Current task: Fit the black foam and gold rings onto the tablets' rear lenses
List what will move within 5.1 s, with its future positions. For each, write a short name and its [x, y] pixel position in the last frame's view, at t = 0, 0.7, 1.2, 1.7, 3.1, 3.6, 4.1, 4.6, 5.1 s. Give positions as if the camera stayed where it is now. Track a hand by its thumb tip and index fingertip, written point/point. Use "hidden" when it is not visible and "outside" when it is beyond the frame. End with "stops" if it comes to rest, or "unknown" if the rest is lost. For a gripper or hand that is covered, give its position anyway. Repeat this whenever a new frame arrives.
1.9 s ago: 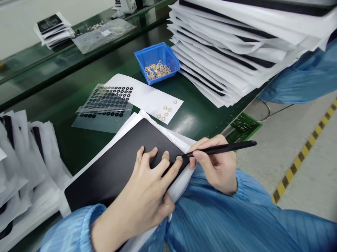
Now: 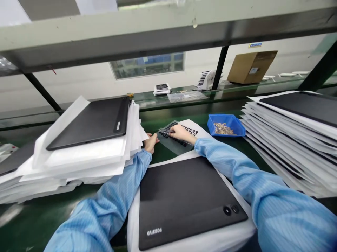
black tweezers: [170, 131] [169, 130] [172, 132] [175, 124] [245, 191] [241, 190] [291, 218] [289, 214] [282, 202]
left hand: [155, 130]/[153, 130] [169, 131]/[170, 132] [170, 136]/[170, 136] [167, 133]/[166, 133] [215, 200]/[207, 203] [215, 200]/[211, 202] [219, 213]/[234, 209] [220, 214]/[233, 209] [219, 213]/[222, 201]
right hand: [170, 134]/[172, 136] [168, 133]/[170, 136] [167, 135]/[171, 138] [171, 129]/[173, 132] [236, 206]/[242, 212] [232, 203]/[243, 210] [259, 196]/[262, 215] [248, 192]/[259, 212] [246, 184]/[257, 202]

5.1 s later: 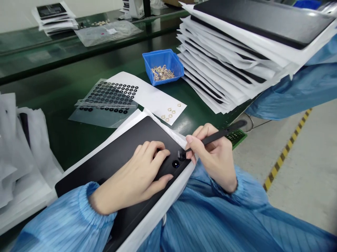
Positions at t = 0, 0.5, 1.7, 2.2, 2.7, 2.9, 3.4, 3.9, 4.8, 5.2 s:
black tweezers: [215, 137] [169, 47] [120, 44] [105, 96] [120, 83] [148, 97] [150, 87] [185, 159] [129, 114] [120, 106]
black tablet on white foam sheet: [122, 176] [122, 176] [122, 176] [122, 176] [122, 176] [122, 176] [131, 190] hidden hidden hidden
left hand: [169, 173]/[170, 158] [168, 174]/[168, 163] [149, 152]/[149, 149] [84, 110]/[89, 112] [125, 128]/[123, 131] [128, 128]/[125, 129] [127, 124]/[116, 136] outside/[51, 94] [92, 113]/[88, 112] [83, 116]/[73, 114]
right hand: [186, 135]/[196, 146] [160, 53]/[159, 59] [114, 52]/[123, 67] [109, 107]/[113, 107] [122, 95]/[129, 97] [143, 106]/[156, 109] [137, 93]/[145, 99] [162, 174]/[157, 145] unknown

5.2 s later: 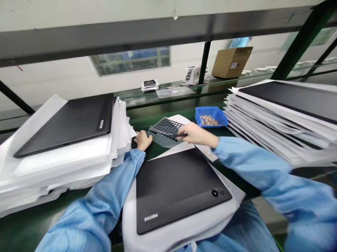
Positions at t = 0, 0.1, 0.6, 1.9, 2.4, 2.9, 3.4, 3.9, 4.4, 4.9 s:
black tweezers: [178, 135] [165, 138] [181, 130] [224, 141] [251, 179] [251, 179] [252, 179] [256, 184] [256, 184] [259, 185]
small gold ring: hidden hidden hidden [209, 150] [225, 188] stops
left hand: [150, 134]/[145, 132] [150, 133]/[145, 131] [151, 134]/[149, 131] [205, 177]/[204, 165] [212, 204]/[219, 196] [210, 202]/[220, 200] [209, 202]/[221, 199] [209, 202]/[221, 197] [211, 203]/[223, 195] [214, 204]/[223, 191]
right hand: [177, 139]/[179, 139] [164, 144]/[166, 143] [172, 134]/[178, 139] [211, 139]/[217, 144] [243, 175]/[243, 183] [240, 175]/[241, 183] [239, 175]/[242, 183] [240, 182]/[241, 184] [240, 181]/[242, 183] [244, 182]/[244, 183]

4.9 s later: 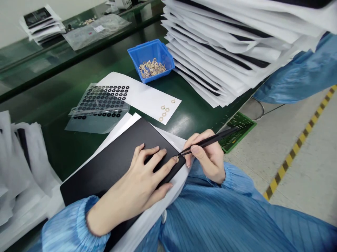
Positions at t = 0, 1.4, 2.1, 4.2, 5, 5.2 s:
black tweezers: [207, 142] [182, 3] [130, 43] [82, 95] [179, 142] [176, 144]
small gold ring: [176, 158] [156, 53] hidden hidden hidden hidden
left hand: [169, 180]/[177, 159] [169, 185]/[169, 161] [130, 139]/[131, 139] [70, 119]/[54, 119] [155, 162]/[154, 167] [156, 163]/[154, 169]
right hand: [193, 146]/[193, 145] [153, 25]/[161, 28] [129, 56]/[127, 52] [89, 111]/[93, 113] [177, 159]/[183, 163] [179, 157]/[181, 163]

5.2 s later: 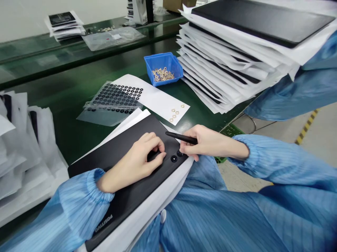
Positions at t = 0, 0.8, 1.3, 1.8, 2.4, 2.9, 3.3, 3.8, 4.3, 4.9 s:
black tweezers: [182, 138] [216, 141] [213, 140] [211, 138] [167, 55] [158, 54] [158, 44] [159, 50] [113, 60] [110, 95]
left hand: [164, 152]/[161, 157] [169, 162]/[180, 155] [168, 161]/[178, 156] [168, 161]/[171, 157] [168, 163]/[169, 157] [168, 164]/[169, 156] [168, 162]/[170, 155] [167, 162]/[168, 154] [105, 107]/[109, 110] [85, 102]/[82, 102]
right hand: [183, 150]/[186, 155] [200, 134]/[196, 148] [189, 138]/[193, 149] [185, 138]/[193, 150] [159, 59]/[160, 67] [152, 66]/[154, 64] [151, 52]/[154, 59] [151, 60]/[154, 65] [113, 69]/[117, 74] [115, 104]/[122, 104]

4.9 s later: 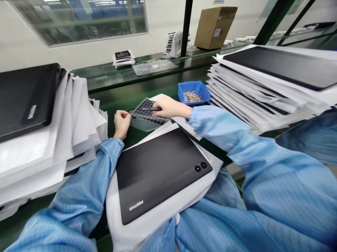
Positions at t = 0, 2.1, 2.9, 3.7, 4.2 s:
black tweezers: [153, 109] [319, 58] hidden [213, 122] [224, 135]
black tablet on white foam sheet: [161, 173] [228, 80] [283, 60] stops
small gold ring: hidden hidden hidden [197, 133] [205, 151]
right hand: [154, 115]/[159, 116] [278, 74]/[276, 79] unknown

